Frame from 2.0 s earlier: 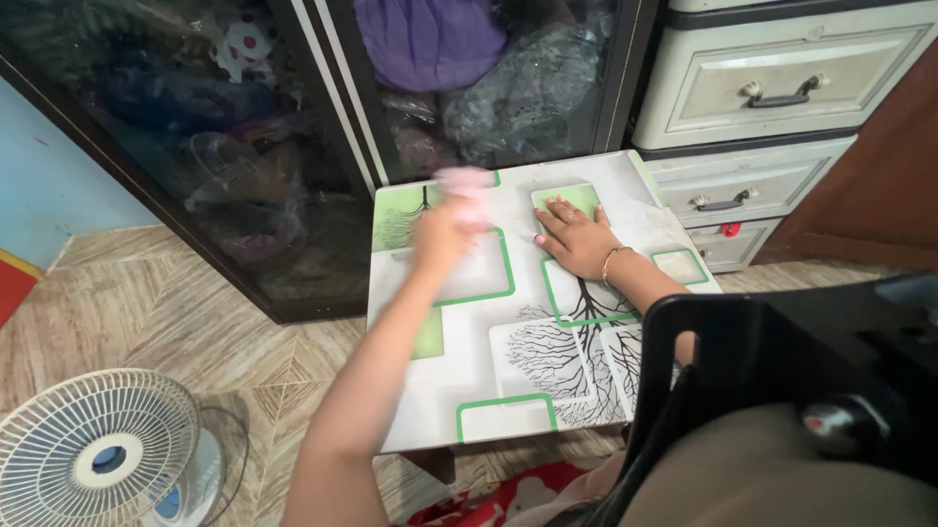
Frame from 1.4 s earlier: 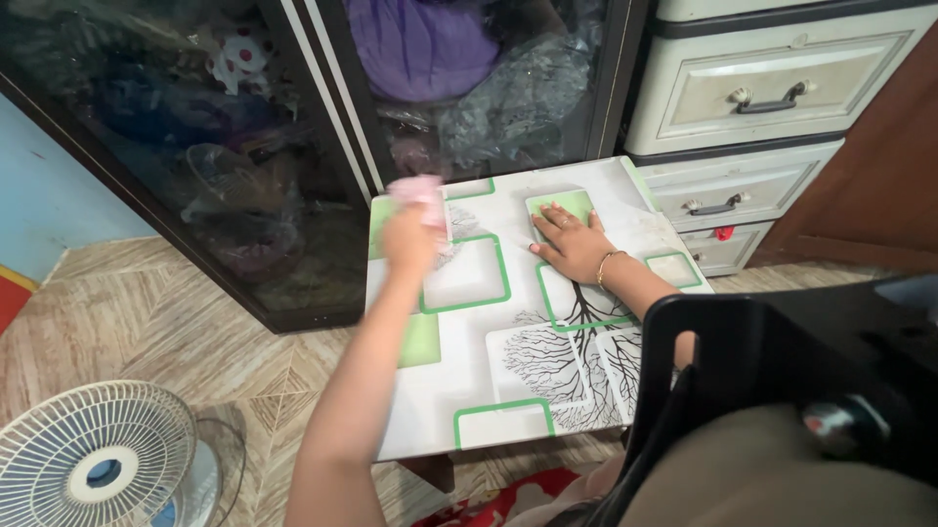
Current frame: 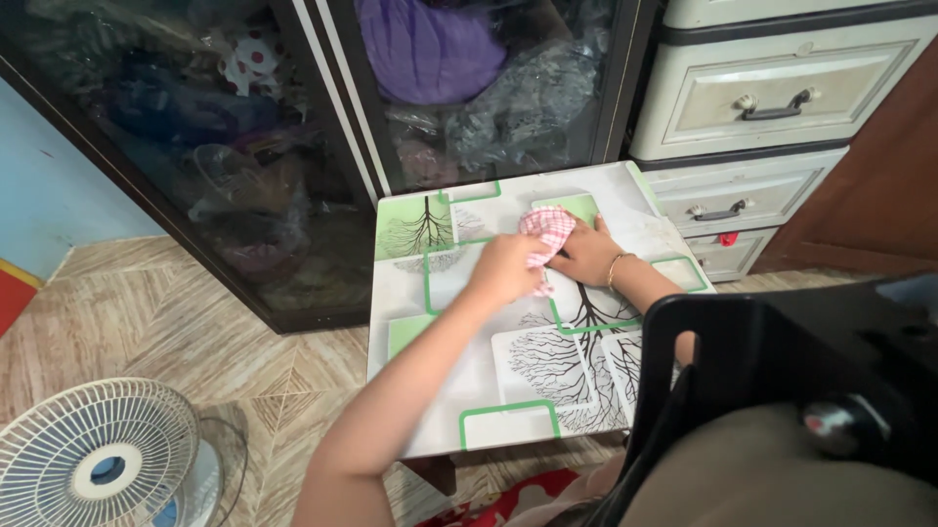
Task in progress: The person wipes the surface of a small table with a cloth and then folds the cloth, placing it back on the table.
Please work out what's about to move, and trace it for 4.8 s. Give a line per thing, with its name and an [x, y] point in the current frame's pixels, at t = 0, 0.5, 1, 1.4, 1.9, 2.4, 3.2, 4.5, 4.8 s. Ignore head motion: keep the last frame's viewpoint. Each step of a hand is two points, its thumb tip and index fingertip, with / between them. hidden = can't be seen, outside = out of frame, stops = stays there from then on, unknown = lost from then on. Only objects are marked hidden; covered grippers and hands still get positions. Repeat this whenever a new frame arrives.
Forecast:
pink checkered cloth: [545, 236] [396, 219] [403, 206] [492, 234] [361, 232] [542, 241] [547, 211] [544, 209] [582, 195]
left hand: [535, 271]/[549, 249] [427, 242]/[422, 225] [436, 228]/[430, 223] [511, 270]/[511, 242] [404, 244]/[386, 235] [542, 249]/[539, 222] [535, 245]/[530, 230] [535, 248]/[528, 244] [499, 221]/[491, 231]
right hand: [543, 264]/[536, 231] [538, 255]/[543, 219] [536, 250]/[539, 215] [534, 239]/[529, 233] [533, 246]/[526, 238] [541, 220]/[539, 207] [531, 247]/[536, 192] [539, 249]/[539, 188] [560, 226]/[585, 172]

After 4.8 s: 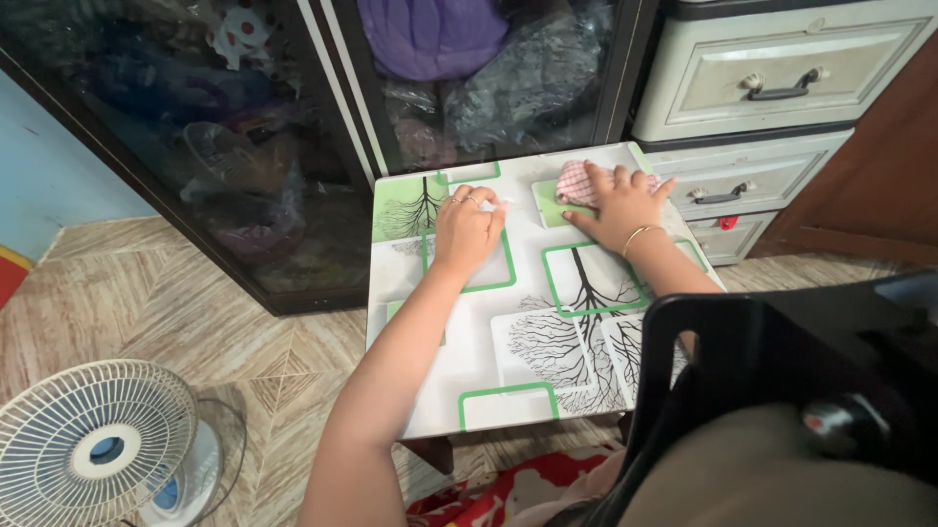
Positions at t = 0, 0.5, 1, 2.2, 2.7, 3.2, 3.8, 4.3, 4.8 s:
pink checkered cloth: [589, 184] [519, 228] [551, 199] [628, 161] [528, 187] [491, 205] [486, 205] [603, 157] [605, 173]
left hand: [502, 212]/[494, 223] [497, 209]/[496, 211] [483, 209]/[499, 198] [491, 226]/[472, 198] [491, 228]/[471, 201] [487, 236]/[471, 217] [487, 233]/[469, 218] [490, 226]/[471, 198] [490, 226]/[471, 198]
right hand: [565, 217]/[592, 160] [524, 257]/[516, 211] [538, 234]/[554, 185] [600, 199]/[628, 163] [544, 241]/[537, 218] [519, 270]/[504, 236] [516, 263]/[508, 229] [592, 203]/[596, 196] [599, 200]/[604, 163]

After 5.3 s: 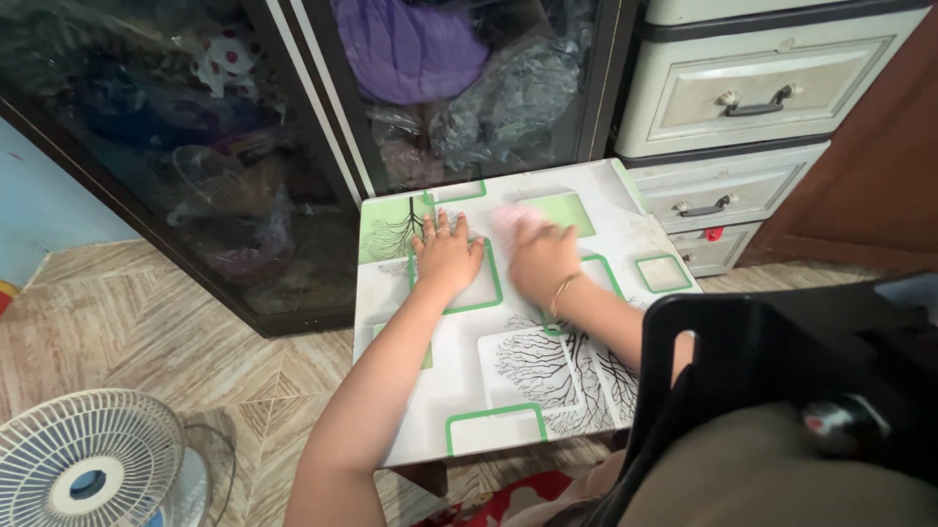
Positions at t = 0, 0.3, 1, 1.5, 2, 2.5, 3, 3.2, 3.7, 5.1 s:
pink checkered cloth: [517, 224] [661, 199] [610, 172] [529, 205] [401, 190] [539, 236] [546, 232] [544, 226] [497, 221] [513, 202]
left hand: [479, 241]/[460, 214] [477, 241]/[459, 215] [475, 241]/[459, 214] [528, 259]/[527, 208] [440, 229]/[416, 222] [532, 265]/[529, 226] [537, 268]/[542, 218] [531, 259]/[550, 221] [518, 258]/[510, 236] [507, 249]/[513, 232]
right hand: [517, 262]/[526, 220] [619, 221]/[642, 214] [583, 211]/[599, 175] [581, 220]/[564, 208] [571, 228]/[558, 214] [567, 241]/[559, 214] [571, 227]/[558, 210] [563, 231]/[559, 201] [564, 221]/[551, 206] [528, 247]/[495, 223]

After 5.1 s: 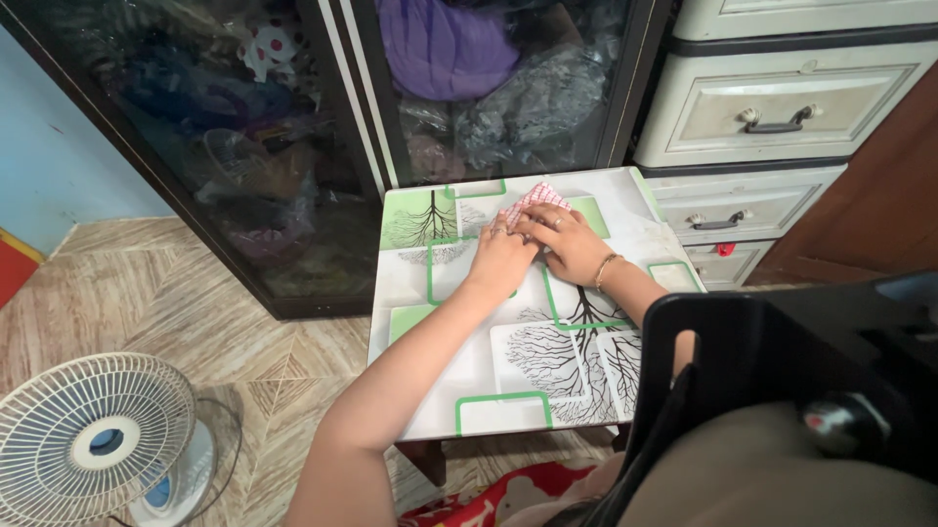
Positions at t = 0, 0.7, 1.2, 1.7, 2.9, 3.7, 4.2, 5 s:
pink checkered cloth: [533, 206] [542, 206] [450, 185] [569, 229] [461, 228] [530, 243] [467, 183] [418, 185]
left hand: [523, 253]/[530, 237] [530, 254]/[539, 220] [489, 232]/[472, 192] [567, 278]/[579, 248] [500, 263]/[489, 251] [563, 296]/[556, 289] [481, 226]/[482, 211] [447, 216]/[444, 219]
right hand: [546, 252]/[515, 226] [530, 261]/[500, 233] [521, 261]/[506, 217] [584, 212]/[593, 181] [580, 228]/[588, 203] stops

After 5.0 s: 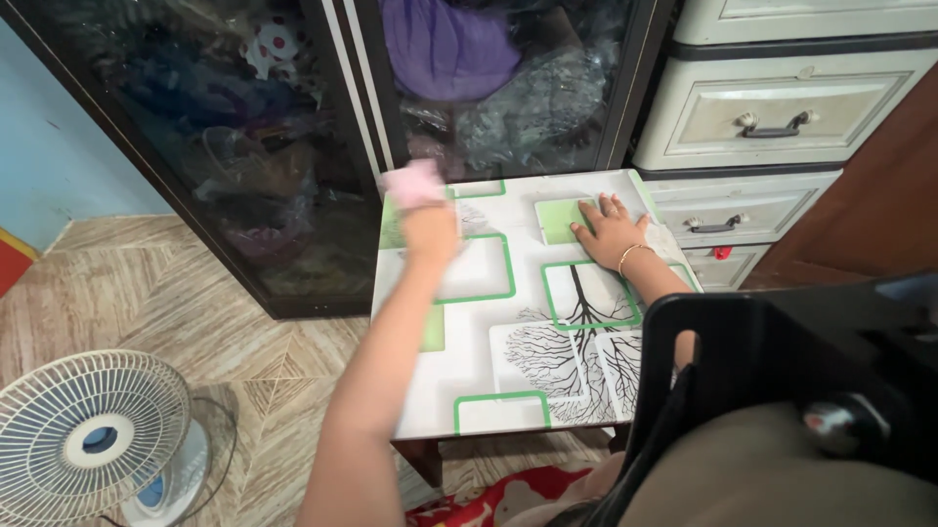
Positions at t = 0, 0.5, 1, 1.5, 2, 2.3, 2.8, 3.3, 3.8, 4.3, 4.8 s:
pink checkered cloth: [415, 189] [617, 289] [372, 212] [509, 206] [603, 277] [569, 241] [577, 235] [389, 206] [427, 190] [617, 283] [402, 181]
left hand: [443, 221]/[440, 223] [620, 354]/[601, 344] [430, 231]/[423, 233] [524, 246]/[516, 248] [600, 329]/[608, 327] [544, 267]/[544, 266] [559, 280]/[565, 270] [437, 226]/[428, 222] [461, 223]/[459, 228] [620, 344]/[603, 334] [426, 214]/[411, 193]

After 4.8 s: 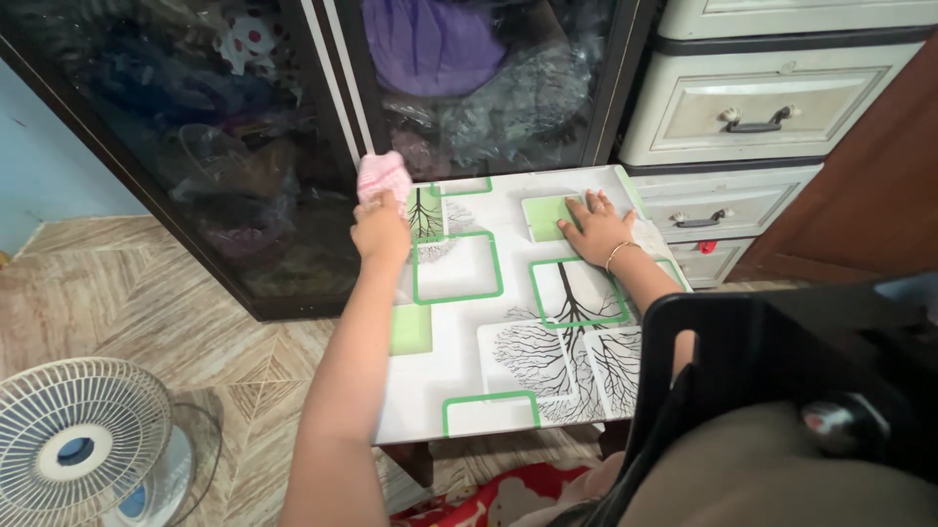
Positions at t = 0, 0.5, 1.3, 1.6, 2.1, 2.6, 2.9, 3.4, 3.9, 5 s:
pink checkered cloth: [383, 183] [564, 242] [557, 256] [422, 195] [569, 238] [368, 258] [568, 232] [412, 201] [460, 177] [444, 191]
left hand: [408, 216]/[393, 195] [554, 283]/[555, 265] [599, 319]/[579, 309] [473, 233]/[470, 236] [551, 278]/[545, 273] [422, 269]/[418, 268] [578, 281]/[572, 270] [463, 239]/[457, 243] [468, 215]/[464, 212] [453, 225]/[450, 230]

